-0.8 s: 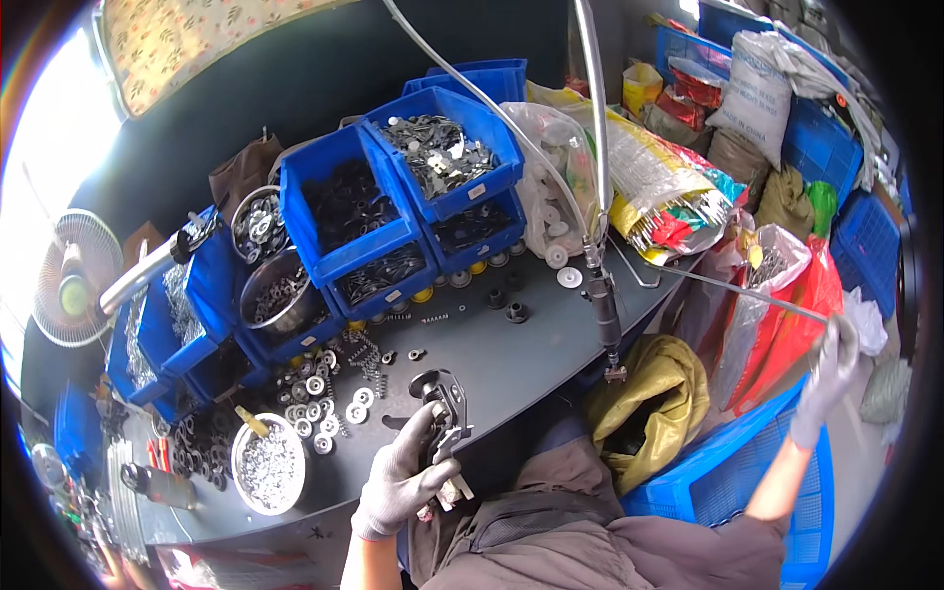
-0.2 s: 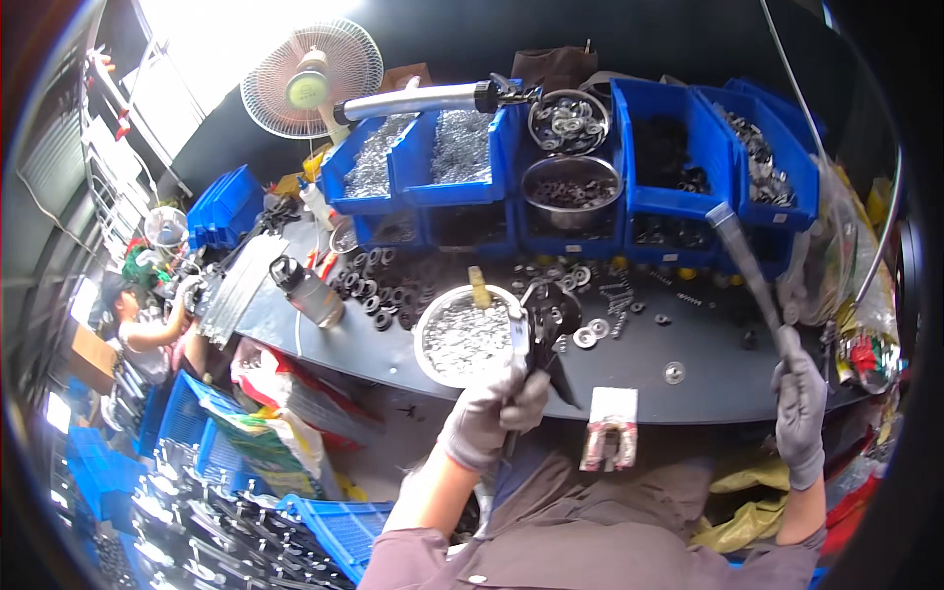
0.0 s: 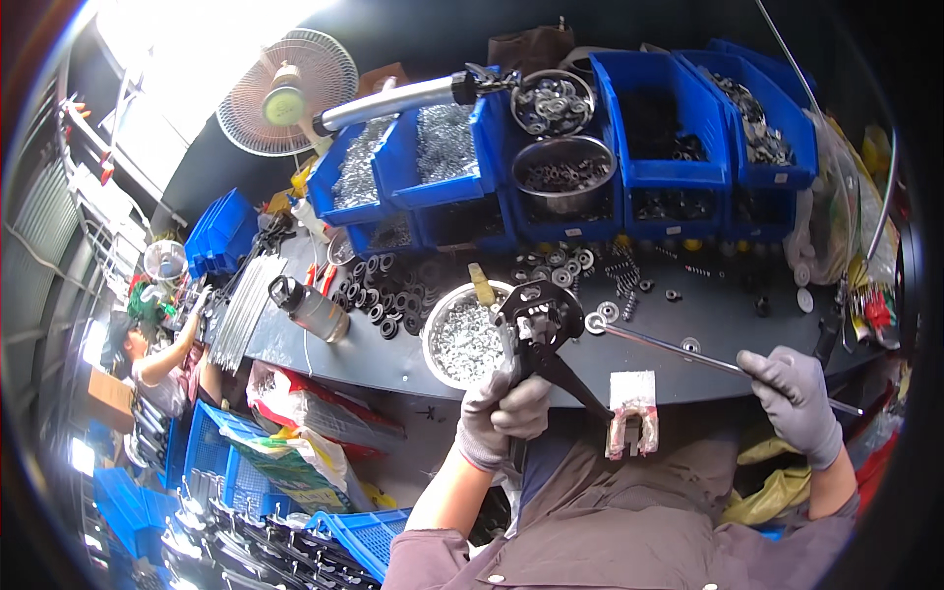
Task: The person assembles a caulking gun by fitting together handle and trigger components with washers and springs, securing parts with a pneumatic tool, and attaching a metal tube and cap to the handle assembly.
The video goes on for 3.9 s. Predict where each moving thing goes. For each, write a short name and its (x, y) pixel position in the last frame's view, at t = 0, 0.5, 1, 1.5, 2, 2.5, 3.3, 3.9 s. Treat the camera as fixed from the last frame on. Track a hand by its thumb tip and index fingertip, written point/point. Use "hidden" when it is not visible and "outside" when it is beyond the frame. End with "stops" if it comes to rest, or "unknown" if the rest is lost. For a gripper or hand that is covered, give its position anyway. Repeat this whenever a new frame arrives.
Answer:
black caulking gun handle assembly: (538, 336) (610, 422) (632, 435) (643, 414) (653, 407) (655, 409) (683, 396) (722, 410)
long metal rod: (726, 366) (718, 405) (732, 418) (717, 440) (708, 440) (709, 440) (714, 433) hidden
left hand: (475, 372)/(513, 387) (528, 453)/(613, 428) (573, 448)/(635, 447) (601, 415)/(642, 437) (603, 401)/(650, 427) (601, 417)/(651, 417) (624, 412)/(672, 407) (669, 418)/(687, 440)
right hand: (759, 388)/(748, 361) (757, 411)/(741, 391) (770, 422)/(752, 405) (741, 457)/(727, 445) (724, 464)/(712, 447) (722, 458)/(712, 441) (715, 443)/(705, 430) (757, 443)/(757, 350)

